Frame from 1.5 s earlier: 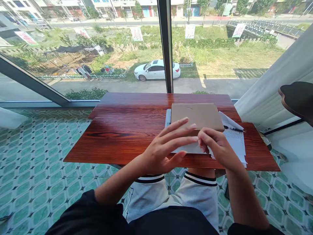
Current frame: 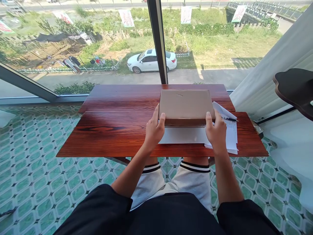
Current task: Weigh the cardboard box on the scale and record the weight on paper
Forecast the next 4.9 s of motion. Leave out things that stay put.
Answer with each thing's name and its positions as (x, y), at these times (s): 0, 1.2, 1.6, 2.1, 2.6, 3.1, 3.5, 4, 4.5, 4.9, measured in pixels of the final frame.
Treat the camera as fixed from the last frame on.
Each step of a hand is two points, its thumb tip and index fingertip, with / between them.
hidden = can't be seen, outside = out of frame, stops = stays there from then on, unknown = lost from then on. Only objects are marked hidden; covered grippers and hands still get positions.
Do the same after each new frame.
brown cardboard box: (186, 108) (121, 116) (124, 118) (123, 119) (134, 120) stops
black pen: (230, 119) (230, 119) (230, 119) (230, 119) (230, 119) (230, 119) (224, 116) (222, 116) (229, 113) (247, 125)
left hand: (163, 114)/(160, 104) (95, 120)/(94, 113) (99, 122)/(99, 116) (97, 124)/(99, 118) (117, 126)/(94, 117) (229, 168)/(247, 177) (238, 164)/(250, 167) (234, 164)/(244, 163) stops
right hand: (209, 113)/(209, 108) (138, 124)/(143, 116) (139, 126)/(144, 117) (138, 127)/(144, 117) (164, 118)/(170, 102) (225, 110)/(223, 106) (233, 119)/(232, 117) (231, 121)/(231, 117) (237, 119)/(239, 119) (242, 123)/(249, 130)

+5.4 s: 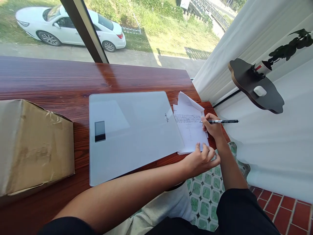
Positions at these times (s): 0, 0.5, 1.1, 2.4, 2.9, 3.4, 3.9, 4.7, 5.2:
black pen: (220, 121) (219, 120) (219, 121) (222, 120) (205, 112) (192, 112) stops
left hand: (209, 161)/(216, 155) (210, 160)/(216, 154) (211, 160)/(217, 154) (210, 160)/(216, 155) (211, 161)/(219, 155) (211, 161)/(218, 155) (209, 165)/(219, 162) (190, 179)/(199, 177) outside
right hand: (201, 117)/(205, 123) (201, 116)/(204, 123) (201, 116)/(205, 123) (205, 114)/(205, 120) (203, 112)/(206, 108) (202, 110)/(202, 111) (199, 110)/(200, 113) (208, 109)/(202, 115) (208, 109)/(202, 115)

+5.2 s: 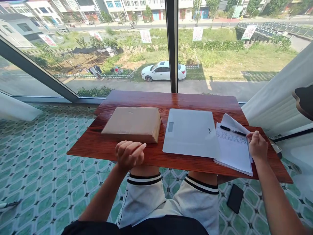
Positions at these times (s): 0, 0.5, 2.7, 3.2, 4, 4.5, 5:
brown cardboard box: (133, 124) (133, 124) (132, 122) (133, 118) (180, 114) (196, 119) (198, 120)
left hand: (139, 148)/(146, 147) (91, 135)/(89, 131) unknown
right hand: (256, 133)/(248, 138) (264, 128)/(254, 136) (148, 136)/(147, 121) (150, 138)/(155, 117) (200, 127)/(204, 112) (216, 128)/(219, 115) (218, 129)/(220, 117)

